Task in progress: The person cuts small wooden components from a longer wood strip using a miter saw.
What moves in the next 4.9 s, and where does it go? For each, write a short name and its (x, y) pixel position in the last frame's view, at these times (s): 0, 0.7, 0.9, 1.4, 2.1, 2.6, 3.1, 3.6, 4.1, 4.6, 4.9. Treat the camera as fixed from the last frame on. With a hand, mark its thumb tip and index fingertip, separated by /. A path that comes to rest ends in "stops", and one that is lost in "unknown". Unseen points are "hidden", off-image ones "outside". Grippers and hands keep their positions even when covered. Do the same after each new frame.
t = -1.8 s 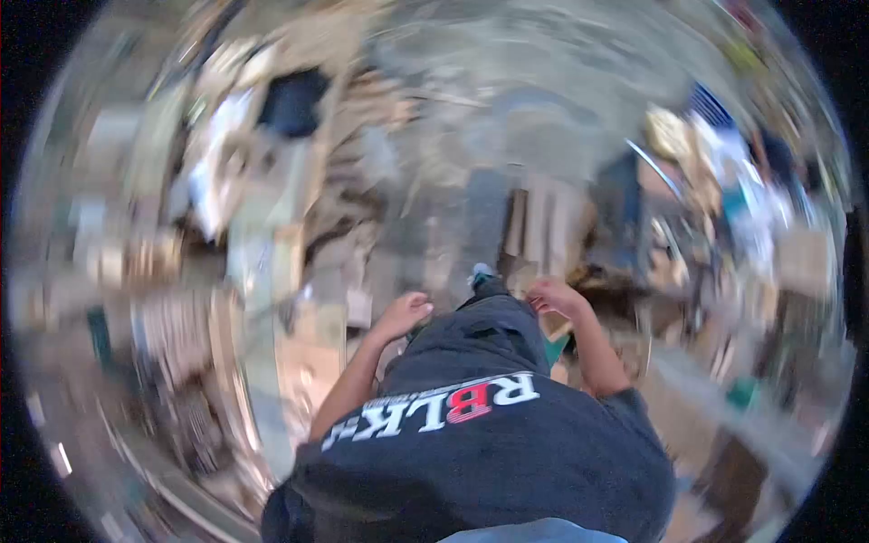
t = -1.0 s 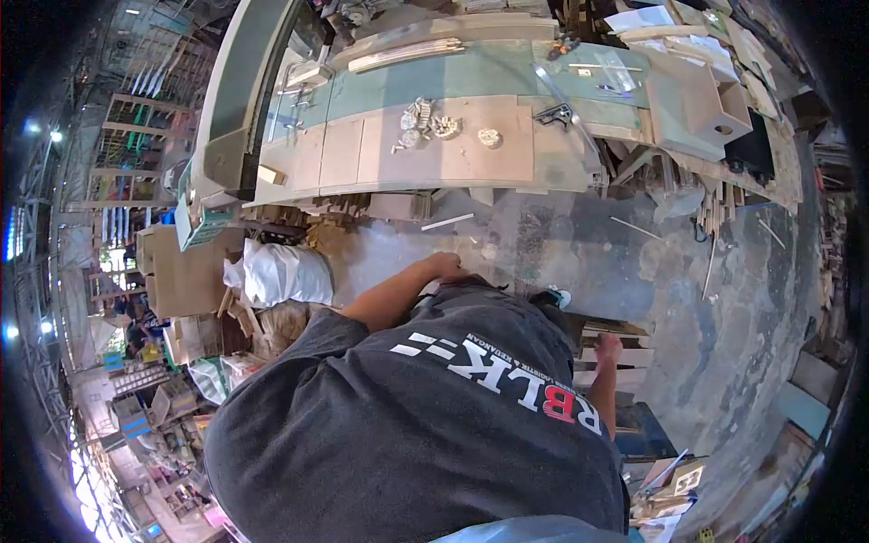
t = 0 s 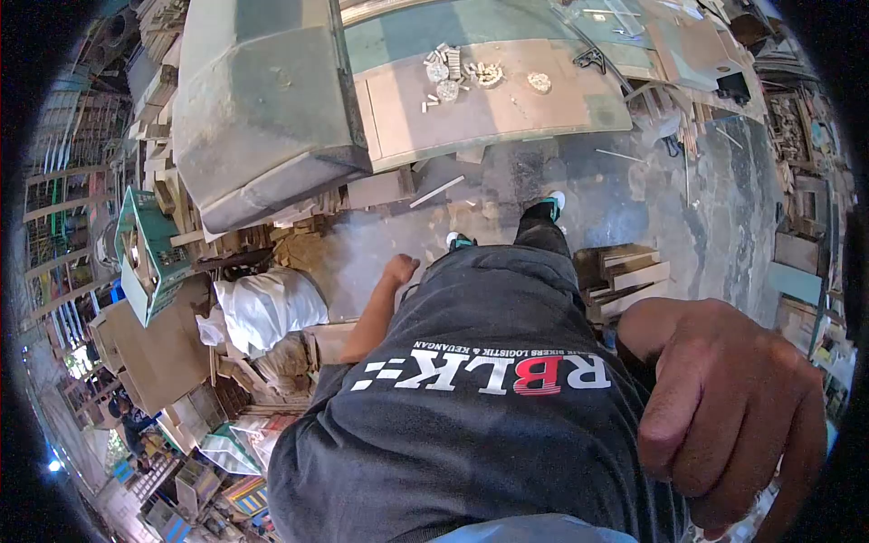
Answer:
left hand: (418, 265)/(413, 266) (411, 265)/(403, 268) (421, 265)/(413, 269) (428, 298)/(421, 303) (318, 318)/(319, 319) (313, 286)/(315, 293) (305, 289)/(304, 293) (283, 285)/(293, 293) (215, 218)/(228, 208) (230, 213)/(245, 214) (238, 208)/(257, 211)

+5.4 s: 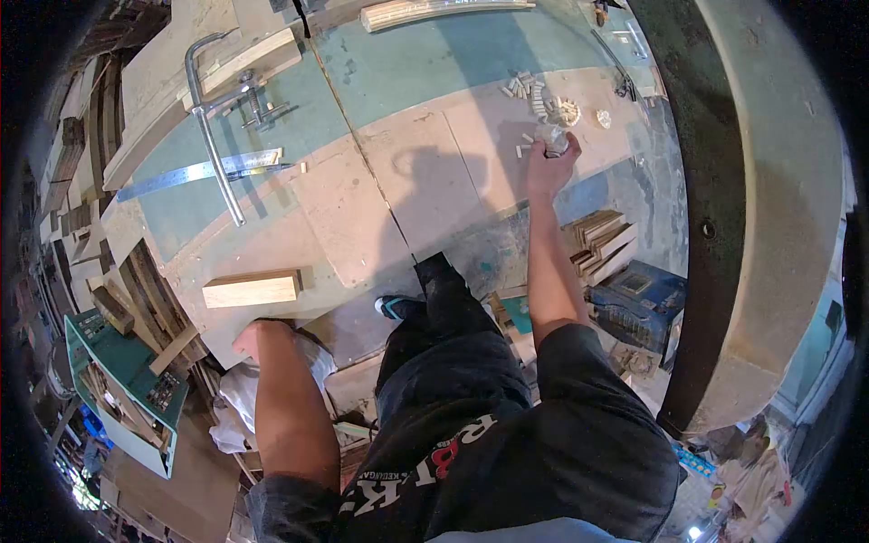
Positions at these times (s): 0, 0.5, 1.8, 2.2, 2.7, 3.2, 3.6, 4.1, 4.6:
bundle of long wooden dowel strips: (445, 8) (445, 8) (445, 8) (445, 8) (445, 8) (445, 8) (437, 7) (391, 11) (386, 10)
short taped bundle of wooden pegs: (554, 140) (558, 140) (557, 143) (555, 143) (572, 144) stops
left hand: (257, 317)/(284, 311) (251, 319)/(278, 312) (243, 327)/(267, 320) (238, 327)/(262, 320) (240, 333)/(262, 325) (242, 342)/(263, 332) (237, 346)/(249, 330) (356, 352)/(340, 348) (402, 67)/(386, 25)
right hand: (538, 139)/(569, 133) (541, 137)/(579, 138) (541, 140)/(570, 137) (538, 138)/(568, 137) (557, 138)/(585, 139) (576, 118)/(592, 108) (449, 30)/(451, 3) (387, 25)/(382, 5) (394, 28)/(401, 1)

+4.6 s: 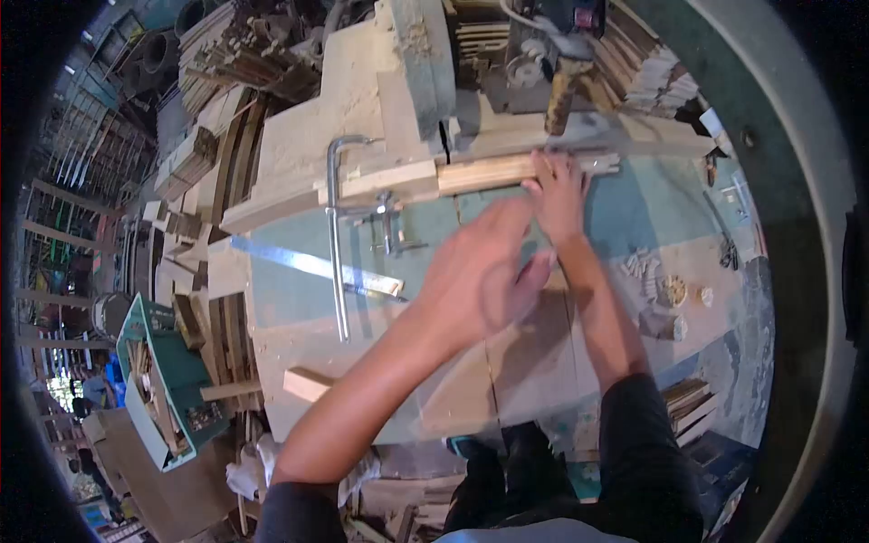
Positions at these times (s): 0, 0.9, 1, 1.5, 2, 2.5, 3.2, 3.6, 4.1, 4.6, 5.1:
bundle of long wooden dowel strips: (527, 170) (505, 164) (509, 167) (493, 174) (443, 186) (454, 177) (501, 171) (525, 168) (552, 165) (554, 167) (562, 162)
saw head with grey blade guard and handle: (424, 61) (431, 88) (434, 91) (446, 110) (462, 113) (483, 135) (443, 111) (433, 118) stops
handful of small wooden pegs: hidden hidden hidden hidden hidden hidden (452, 205) (446, 182) (448, 186) (460, 203) (481, 236)
left hand: (540, 259)/(532, 206) (587, 100)/(556, 65) (585, 103)/(553, 83) (597, 141)/(574, 129) (629, 208)/(604, 186) (644, 255)/(622, 224) (575, 154)/(557, 144) (474, 214)/(451, 188) (467, 204)/(447, 190) (463, 212)/(452, 196) (478, 243)/(475, 235)
right hand: (530, 186)/(540, 157) (532, 177)/(541, 152) (533, 184)/(540, 157) (523, 180)/(533, 150) (527, 182)/(532, 162) (540, 187)/(543, 168) (523, 183)/(535, 154) (532, 180)/(538, 154) (530, 198)/(531, 176) (464, 202)/(456, 190) (571, 174)/(579, 149)

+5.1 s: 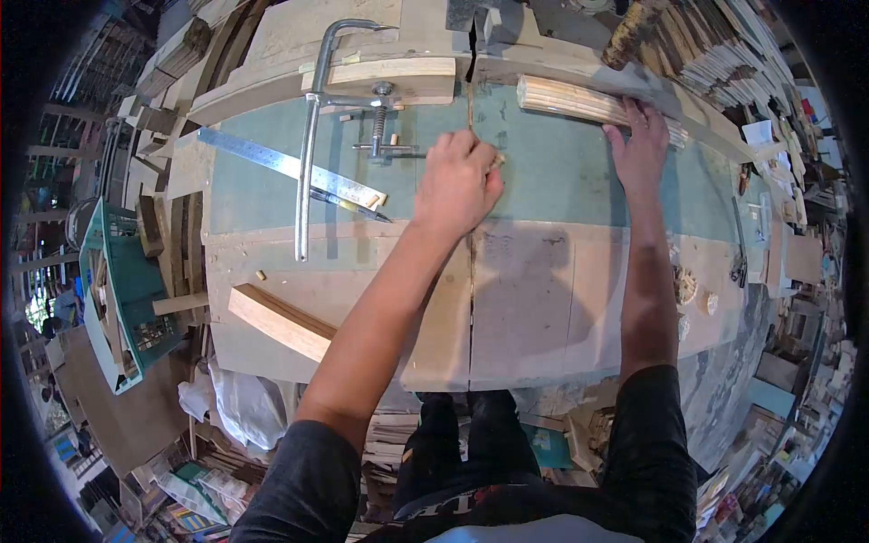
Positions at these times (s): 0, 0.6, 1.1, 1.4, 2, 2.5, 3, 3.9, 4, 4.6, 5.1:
bundle of long wooden dowel strips: (604, 107) (556, 96) (545, 94) (549, 95) (469, 91) (476, 87) (551, 94) (563, 97) (564, 97) (549, 95) (504, 91)
saw head with grey blade guard and handle: (468, 10) (468, 10) (468, 10) outside (507, 7) (519, 33) outside hidden hidden (465, 11) (465, 11)
handful of small wooden pegs: (494, 160) (508, 250) (470, 253) stops
left hand: (489, 168)/(488, 157) (509, 268)/(513, 251) (644, 40)/(604, 1) (663, 59)/(629, 36) (677, 173)/(654, 139) (677, 236)/(669, 199) (663, 128)/(641, 95) (494, 160)/(485, 131) (503, 203)/(498, 173) (532, 205)/(532, 178) (628, 117)/(606, 93)
right hand: (610, 124)/(626, 100) (556, 115)/(572, 86) (564, 113)/(586, 89) (556, 117)/(581, 89) (552, 113)/(570, 86) (557, 118)/(574, 92) (554, 110)/(576, 81) (553, 113)/(573, 87) (552, 112)/(576, 85) (537, 112)/(564, 81) (582, 103)/(573, 83)

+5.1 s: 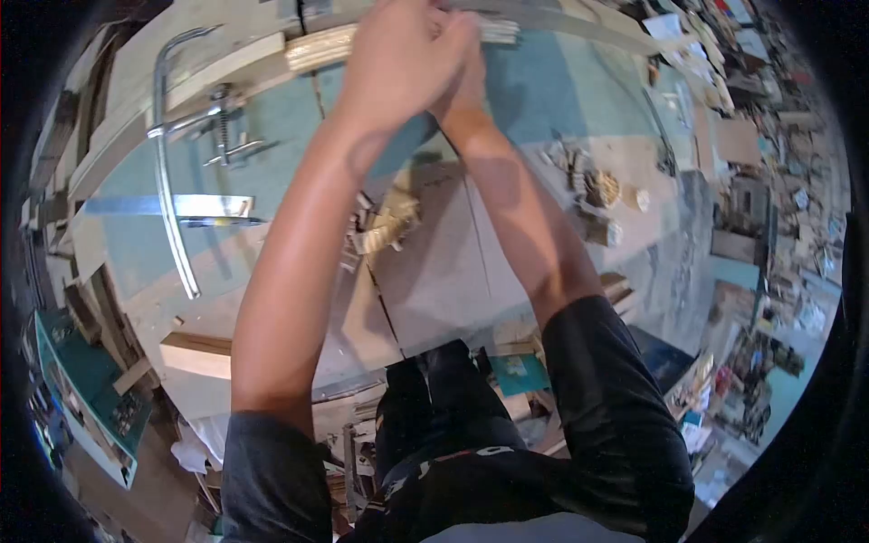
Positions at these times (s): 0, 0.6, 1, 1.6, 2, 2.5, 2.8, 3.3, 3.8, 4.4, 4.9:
bundle of long wooden dowel strips: (339, 45) (395, 36) stops
handful of small wooden pegs: (384, 224) (413, 214) (481, 198) (510, 246) (500, 261) (504, 274) stops
left hand: (476, 26)/(449, 8) (425, 242)/(419, 186) (505, 235)/(501, 190) (532, 279)/(534, 245) (435, 246)/(399, 199) (512, 280)/(505, 221) (510, 284)/(504, 228) (507, 274)/(504, 232) (506, 271)/(504, 235) unknown
right hand: (431, 28)/(420, 11) (412, 51)/(418, 15) (412, 50)/(419, 13) (404, 50)/(409, 20) (413, 51)/(418, 14) stops

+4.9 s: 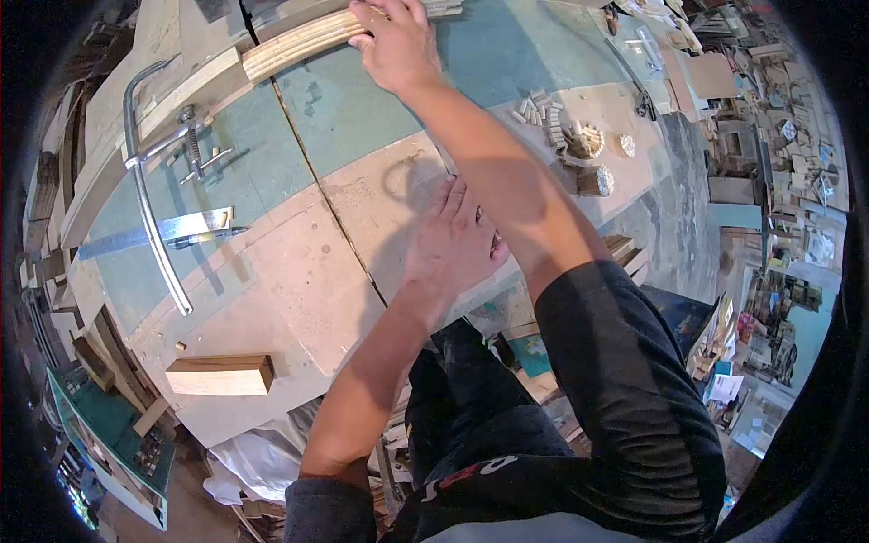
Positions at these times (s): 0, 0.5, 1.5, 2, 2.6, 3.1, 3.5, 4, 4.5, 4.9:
bundle of long wooden dowel strips: (345, 26) (347, 25) (342, 25) (335, 27) (333, 29) (278, 59) (271, 60) (341, 25) (343, 24) (350, 21)
saw head with grey blade guard and handle: (213, 8) (213, 8) (213, 8) outside outside outside outside outside outside outside
handful of small wooden pegs: (493, 239) (493, 241) (471, 227) stops
left hand: (500, 234)/(487, 194) (502, 236)/(492, 181) (422, 159)/(422, 155) outside outside (512, 33)/(469, 7) (542, 85)/(502, 41) outside (316, 88)/(268, 60) (298, 87)/(253, 63)
right hand: (363, 38)/(359, 3) (364, 40)/(359, 5) (356, 39)/(352, 5) (352, 42)/(357, 4) (349, 40)/(348, 5) (358, 41)/(352, 15) (363, 54)/(359, 23) (354, 37)/(355, 3) stops

